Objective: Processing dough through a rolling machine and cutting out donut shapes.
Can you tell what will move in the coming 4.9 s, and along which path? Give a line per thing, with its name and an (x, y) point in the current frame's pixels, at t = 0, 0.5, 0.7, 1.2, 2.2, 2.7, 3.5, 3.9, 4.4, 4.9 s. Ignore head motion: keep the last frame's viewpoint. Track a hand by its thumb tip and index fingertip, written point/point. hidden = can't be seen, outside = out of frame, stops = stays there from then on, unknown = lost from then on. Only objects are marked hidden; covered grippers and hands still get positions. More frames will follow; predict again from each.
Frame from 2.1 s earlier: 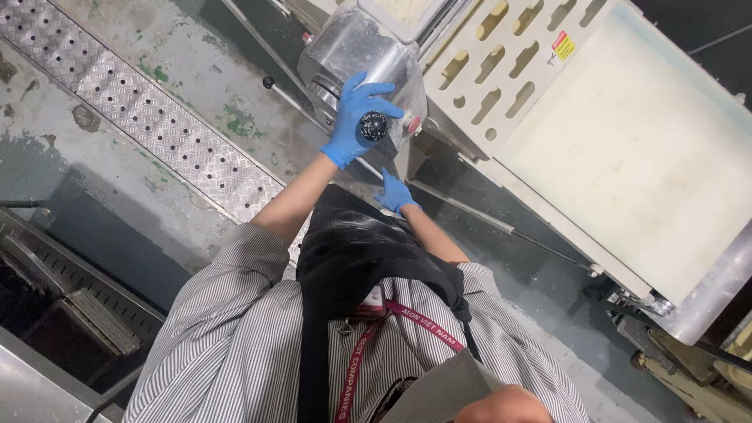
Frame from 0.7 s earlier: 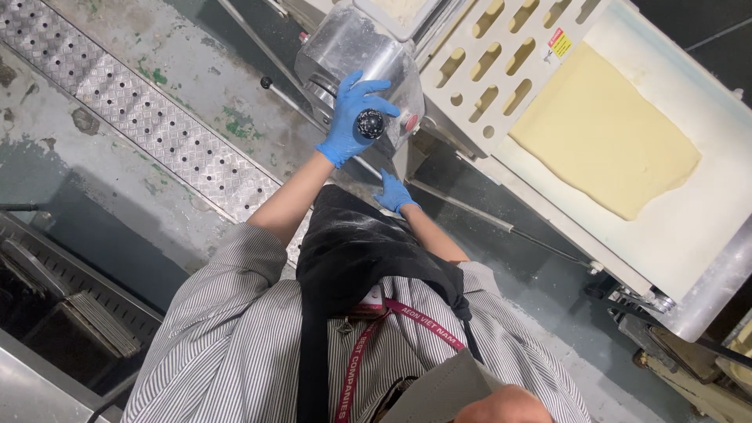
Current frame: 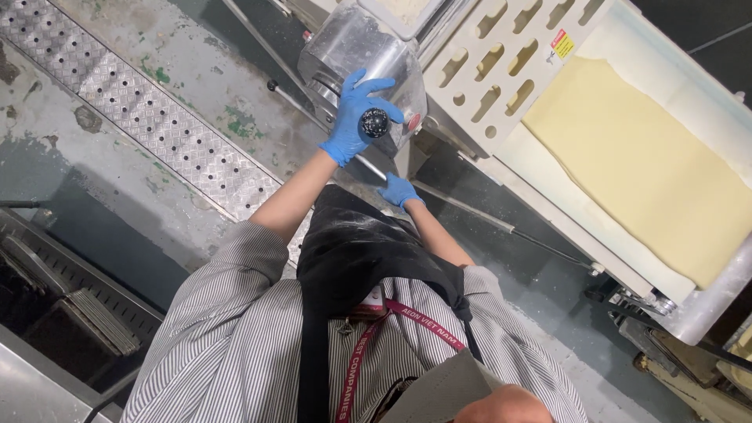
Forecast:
left hand: (388, 117)/(396, 120) (391, 122)/(396, 123) (392, 117)/(396, 122) (391, 117)/(395, 121) (389, 117)/(394, 122) (387, 114)/(392, 122) (390, 115)/(392, 122) (388, 118)/(392, 121) (391, 118)/(397, 117) (403, 116)/(396, 87)
right hand: (377, 190)/(388, 176) (377, 185)/(390, 179) (378, 184)/(390, 178) (377, 185)/(390, 175) (376, 185)/(388, 173) (375, 185)/(386, 172) (376, 186)/(387, 171) (376, 187)/(387, 175) (389, 184)/(390, 180) (495, 275)/(488, 285)

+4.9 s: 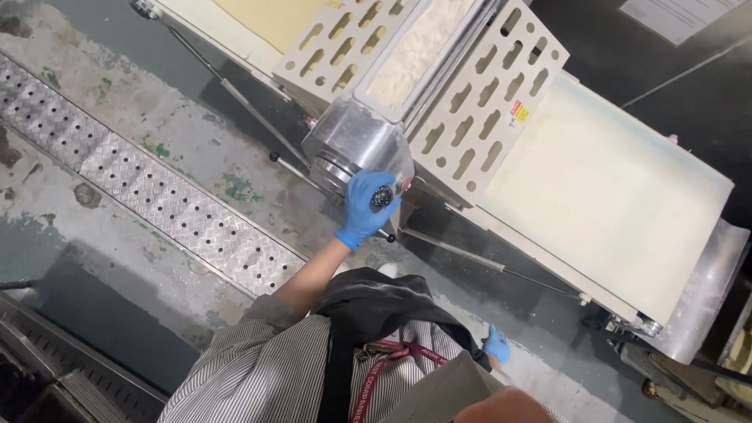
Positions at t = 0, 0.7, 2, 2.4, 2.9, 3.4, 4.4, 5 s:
pale yellow dough sheet: (276, 18) (276, 18) (552, 184) (560, 187) (579, 190) (612, 214) (593, 203) (596, 200)
thickness lever with large black knob: (380, 197) (351, 212) stops
metal control bar with two small black knobs: (331, 196) (331, 196) (331, 196) (331, 196) (340, 218) (319, 227) (335, 218) (335, 218)
left hand: (397, 200)/(390, 179) (514, 208)/(498, 182) (572, 252)/(573, 234) (595, 229)/(596, 233) (434, 233)/(428, 232) (386, 230)/(394, 238) (597, 224)/(587, 206) (611, 228)/(586, 215)
right hand: (492, 325)/(487, 335) (602, 245)/(631, 235) (628, 220)/(643, 207) (643, 186)/(659, 178) (552, 197)/(571, 171) (613, 234)/(636, 214) (625, 176)/(628, 165) (635, 185)/(634, 173)

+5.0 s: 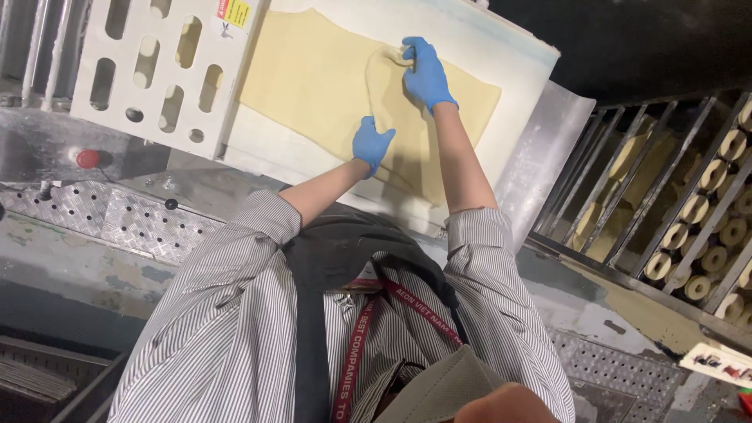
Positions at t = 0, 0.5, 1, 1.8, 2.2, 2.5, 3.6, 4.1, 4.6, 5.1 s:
pale yellow dough sheet: (370, 100) (367, 93) (393, 96) (402, 101) (415, 96) (447, 101) (447, 124) stops
left hand: (394, 132)/(373, 119) (448, 151)/(444, 136) (473, 175)/(473, 158) (293, 101)/(279, 101) (292, 59)/(302, 53) (420, 96)/(408, 99) (490, 100)/(490, 82) (461, 118)/(472, 97) (486, 113)/(491, 99) (472, 123)/(481, 104)
right hand: (409, 71)/(405, 54) (499, 64)/(490, 70) (563, 74)/(556, 76) (476, 133)/(507, 114) (473, 148)/(497, 130) (485, 147)/(486, 136) (457, 181)/(459, 162) (439, 171)/(435, 174) (464, 180)/(461, 170) (458, 166)/(467, 176)

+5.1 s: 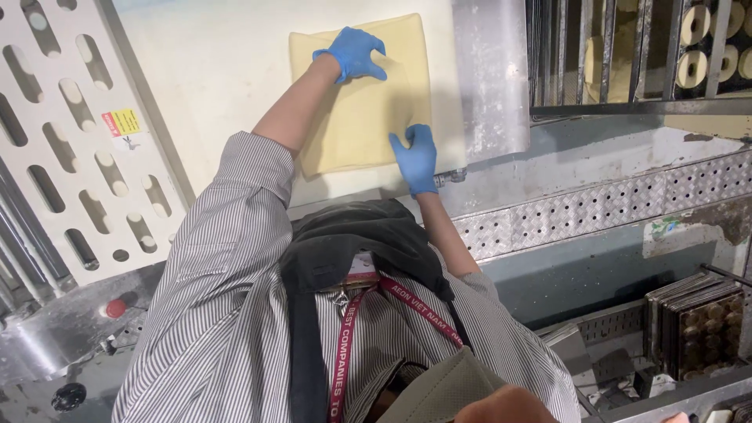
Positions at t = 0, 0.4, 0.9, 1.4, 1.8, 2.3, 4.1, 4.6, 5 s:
pale yellow dough sheet: (364, 101) (365, 102) (364, 99) (371, 108) (354, 111) (221, 68) (203, 137) stops
thickness lever with large black knob: (69, 396) (69, 396) (69, 396) (69, 396) (69, 396) (69, 396) outside outside outside
left hand: (382, 79)/(380, 52) (387, 70)/(382, 57) (403, 65)/(393, 53) (394, 96)/(425, 44) (360, 78)/(371, 63) unknown
right hand: (394, 131)/(410, 133) (392, 133)/(409, 126) (387, 136)/(412, 105) (410, 133)/(439, 121) (382, 150)/(398, 119) (306, 94)/(287, 68) unknown

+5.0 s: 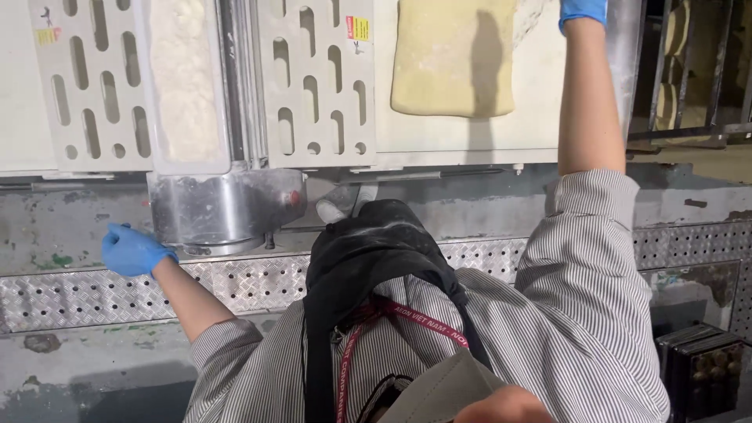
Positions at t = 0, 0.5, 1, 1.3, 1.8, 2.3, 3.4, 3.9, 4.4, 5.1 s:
pale yellow dough sheet: (454, 56) (465, 48) (473, 43) (477, 44) (460, 78) outside stops
thickness lever with large black knob: (114, 239) (123, 246) (127, 253) (125, 252) (119, 263) (98, 267) (98, 267) (101, 265) (100, 265) (84, 292)
metal control bar with two small black knobs: (276, 233) (276, 233) (276, 233) (276, 233) (276, 233) (243, 247) (240, 242) (231, 253) stops
left hand: (112, 230)/(127, 232) (113, 241)/(130, 246) (112, 240)/(129, 248) (108, 236)/(120, 246) (98, 258)/(117, 252) (226, 253)/(190, 233) (224, 252)/(185, 229) (57, 264)/(84, 256) (67, 250)/(89, 261) (33, 282)/(68, 292)

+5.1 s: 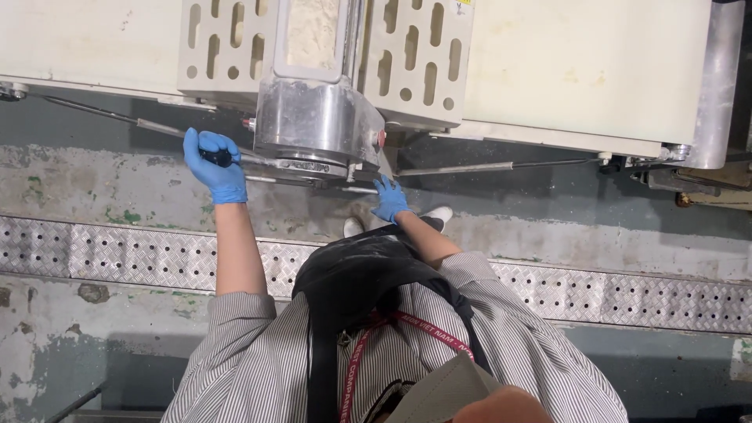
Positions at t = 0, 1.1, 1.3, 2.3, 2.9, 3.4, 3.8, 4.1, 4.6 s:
thickness lever with large black knob: (219, 156) (237, 162) (239, 163) (241, 160) (255, 155) stops
metal control bar with two small black knobs: (315, 184) (332, 188) (332, 188) (332, 188) (314, 184) (315, 185) (315, 185) (314, 184) (323, 187)
left hand: (186, 132)/(208, 151) (273, 144)/(264, 123) (292, 142)/(290, 131) (295, 140)/(291, 130) (297, 138)/(282, 118) (311, 142)/(300, 132) (312, 141)/(300, 130) (310, 140)/(297, 128) (308, 136)/(304, 126)
right hand: (370, 211)/(375, 178) (398, 145)/(395, 139) (367, 72)/(364, 35) (401, 147)/(427, 117) (376, 213)/(379, 180) (376, 212)/(379, 181) (379, 213)/(380, 182) (378, 213)/(378, 182) (381, 202)/(390, 195)

